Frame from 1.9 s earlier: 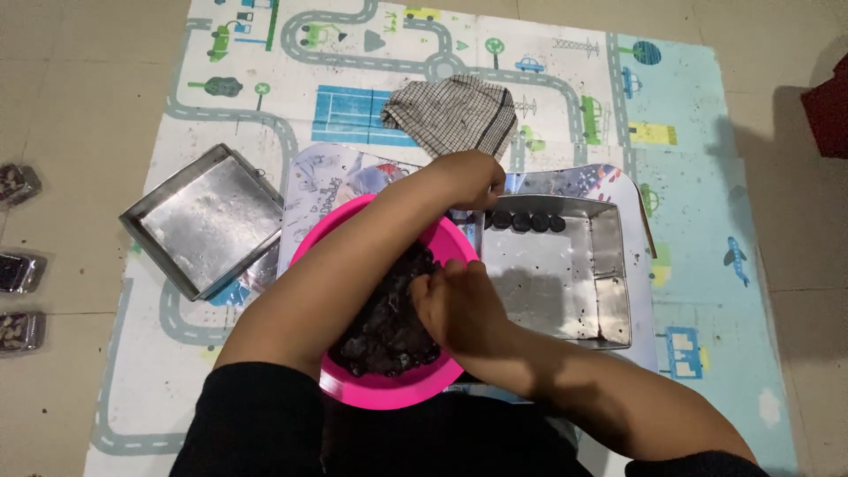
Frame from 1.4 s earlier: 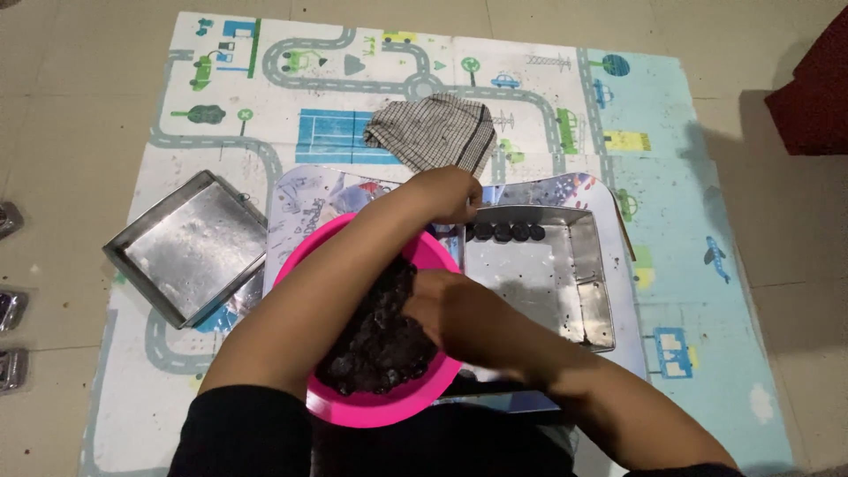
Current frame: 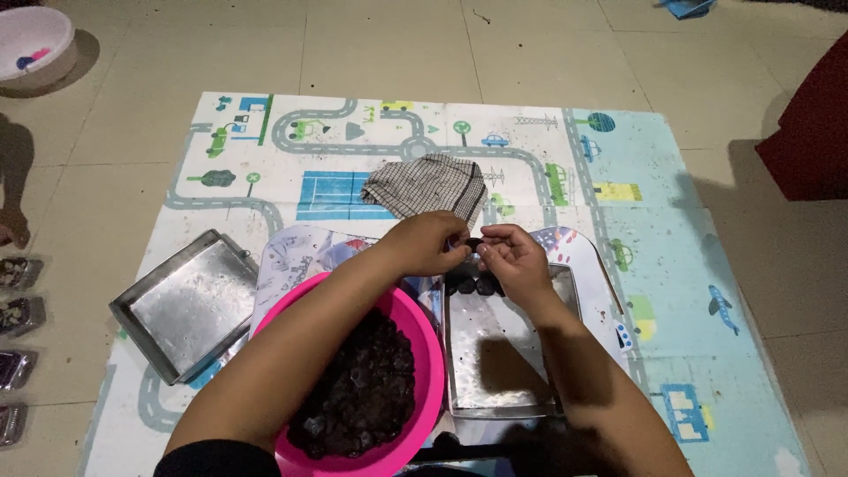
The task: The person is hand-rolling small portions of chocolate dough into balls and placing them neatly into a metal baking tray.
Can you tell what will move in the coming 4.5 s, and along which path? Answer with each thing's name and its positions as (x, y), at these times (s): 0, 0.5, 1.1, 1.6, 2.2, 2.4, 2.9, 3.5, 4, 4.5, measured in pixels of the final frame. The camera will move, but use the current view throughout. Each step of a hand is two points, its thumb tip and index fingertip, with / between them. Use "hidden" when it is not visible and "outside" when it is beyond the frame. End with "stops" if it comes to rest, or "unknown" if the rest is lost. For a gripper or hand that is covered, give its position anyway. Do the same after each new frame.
small chocolate dough ball: (473, 244) (472, 244) (471, 242) (475, 241) (471, 245) (473, 244) (474, 244) (502, 227) (539, 288) (534, 288)
left hand: (468, 247)/(464, 244) (466, 254)/(456, 249) (465, 251)/(459, 250) (466, 245)/(462, 244) (465, 245)/(468, 244) (465, 244)/(469, 243) (466, 253)/(466, 246) (459, 264)/(459, 258) (450, 266)/(453, 265) (452, 263)/(454, 263)
right hand: (482, 248)/(483, 233) (479, 251)/(479, 236) (484, 246)/(483, 233) (485, 245)/(485, 233) (481, 249)/(480, 239) (480, 250)/(479, 239) (483, 247)/(481, 237) (512, 230)/(507, 219) (537, 294)/(549, 293) (530, 307)/(545, 299)

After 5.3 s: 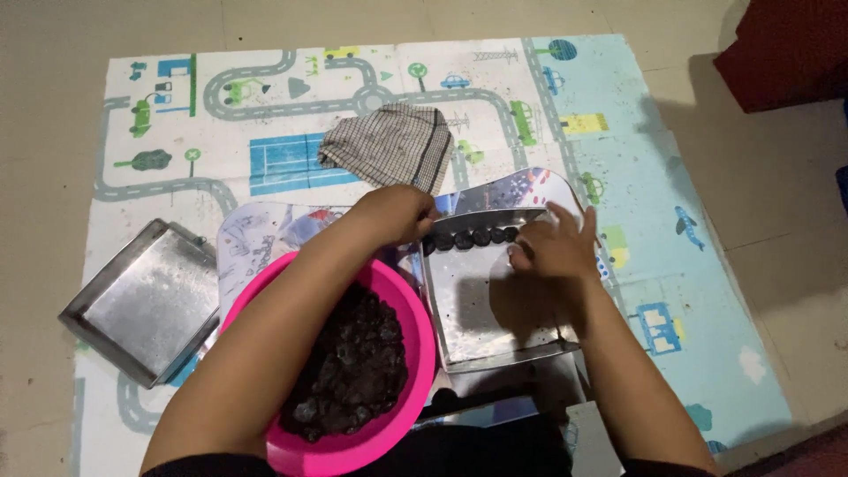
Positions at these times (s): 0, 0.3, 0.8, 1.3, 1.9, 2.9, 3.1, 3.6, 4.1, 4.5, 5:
left hand: (429, 223)/(429, 222) (429, 225)/(432, 223) (427, 228)/(432, 225) (428, 227)/(433, 225) (425, 224)/(430, 228) (424, 223)/(429, 227) (423, 223)/(427, 227) (430, 226)/(432, 223) (427, 226)/(430, 222) (437, 205)/(433, 192) (441, 180)/(433, 180)
right hand: (512, 252)/(523, 242) (473, 286)/(467, 276) (366, 327)/(369, 320) (373, 327)/(371, 315) (377, 316)/(373, 304) (373, 322)/(370, 322) (366, 321)/(362, 317) (447, 301)/(432, 284) (452, 192)/(456, 207) (455, 192)/(459, 166) (438, 188)/(447, 167)

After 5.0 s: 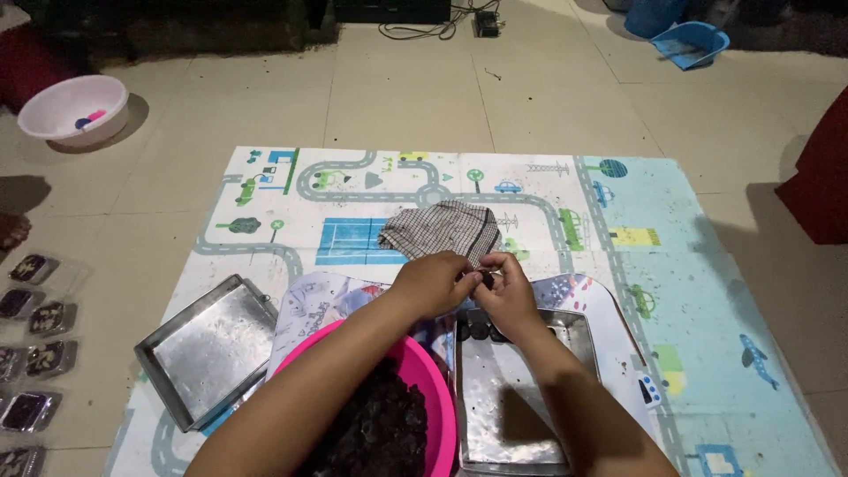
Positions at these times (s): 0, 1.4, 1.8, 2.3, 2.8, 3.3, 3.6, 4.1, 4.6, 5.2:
small chocolate dough ball: (486, 278) (476, 264) (475, 264) (474, 266) (479, 263) (478, 265) (479, 264) stops
left hand: (476, 275)/(470, 274) (471, 272)/(470, 264) (469, 273)/(465, 266) (474, 276)/(471, 269) (473, 268)/(473, 263) (472, 268)/(474, 264) (475, 269)/(475, 262) (475, 263)/(484, 248) (473, 264)/(482, 250) (470, 257)/(478, 249)
right hand: (475, 281)/(485, 264) (485, 273)/(482, 262) stops

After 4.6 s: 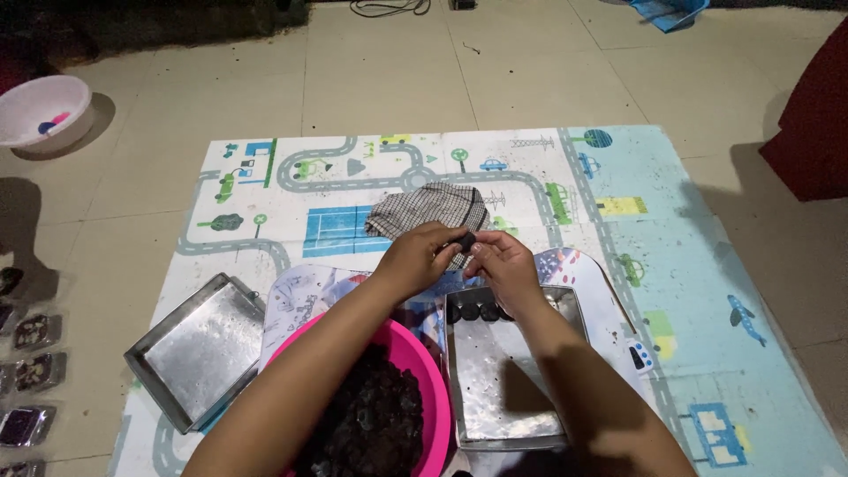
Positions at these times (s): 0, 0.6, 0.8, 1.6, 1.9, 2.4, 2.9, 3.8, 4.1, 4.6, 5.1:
left hand: (457, 245)/(466, 231) (453, 239)/(461, 229) (454, 240)/(460, 230) (457, 243)/(464, 229) (457, 242)/(460, 235) (457, 249)/(457, 244) (460, 247)/(459, 242) (461, 256)/(455, 254) (459, 254)/(461, 249) (460, 255)/(458, 245) (456, 250)/(462, 222)

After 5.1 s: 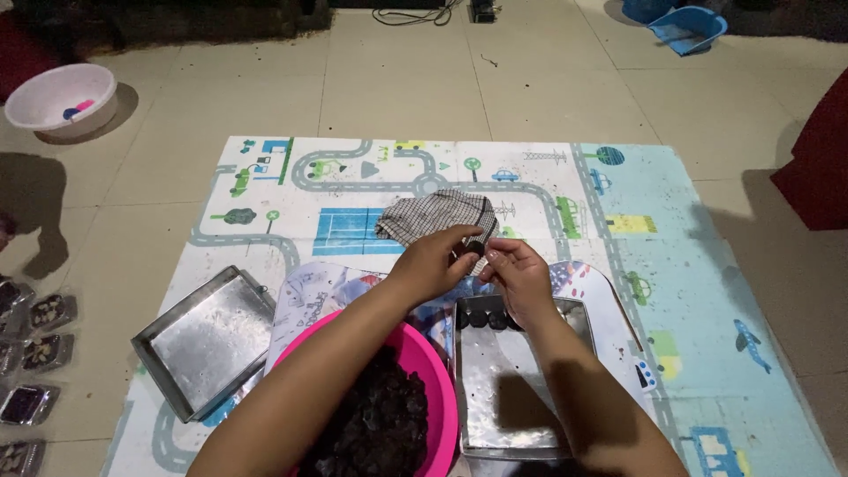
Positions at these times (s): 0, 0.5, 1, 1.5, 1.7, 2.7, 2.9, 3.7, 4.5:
small chocolate dough ball: (474, 248) (481, 247) (480, 248) (478, 249) (478, 248) (473, 247) (473, 249) (480, 251) (486, 264)
left hand: (471, 256)/(478, 229) (472, 261)/(479, 235) (470, 256)/(475, 236) (472, 254)/(478, 237) (473, 257)/(480, 235) (471, 254)/(478, 233) (471, 256)/(478, 236) (466, 253)/(479, 235) (473, 265)/(464, 266)
right hand: (490, 254)/(491, 243) (492, 255)/(491, 243) (490, 255)/(492, 236) (488, 257)/(488, 240) (487, 258)/(490, 237) (485, 258)/(487, 241) (485, 260)/(487, 243) (473, 269)/(490, 244) (470, 280)/(474, 249)

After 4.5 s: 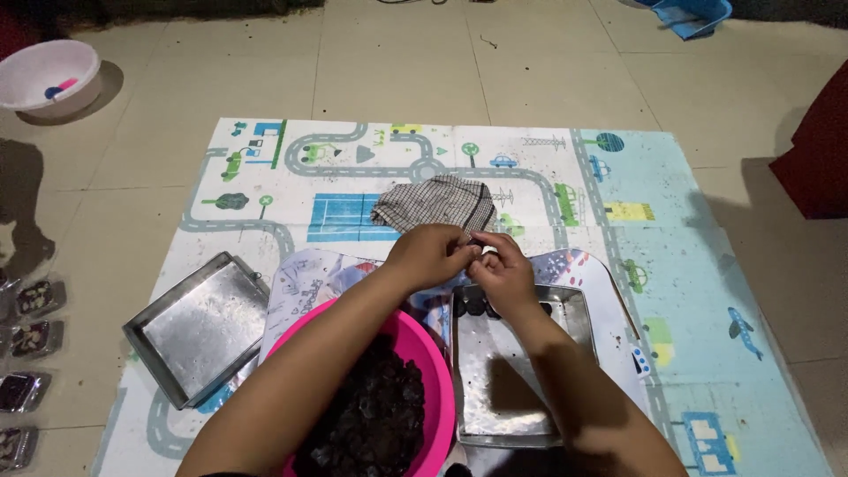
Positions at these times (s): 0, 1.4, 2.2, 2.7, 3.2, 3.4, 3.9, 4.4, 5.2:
small chocolate dough ball: (485, 252) (460, 333) stops
left hand: (472, 252)/(462, 254) (462, 291)/(458, 290) stops
right hand: (468, 267)/(473, 236) (462, 356)/(471, 344) (436, 383)/(431, 368) (390, 394)/(394, 388) (401, 392)/(401, 388) (405, 398)/(403, 388) (394, 408)/(394, 396) (392, 405)/(383, 401) (389, 406)/(386, 394)

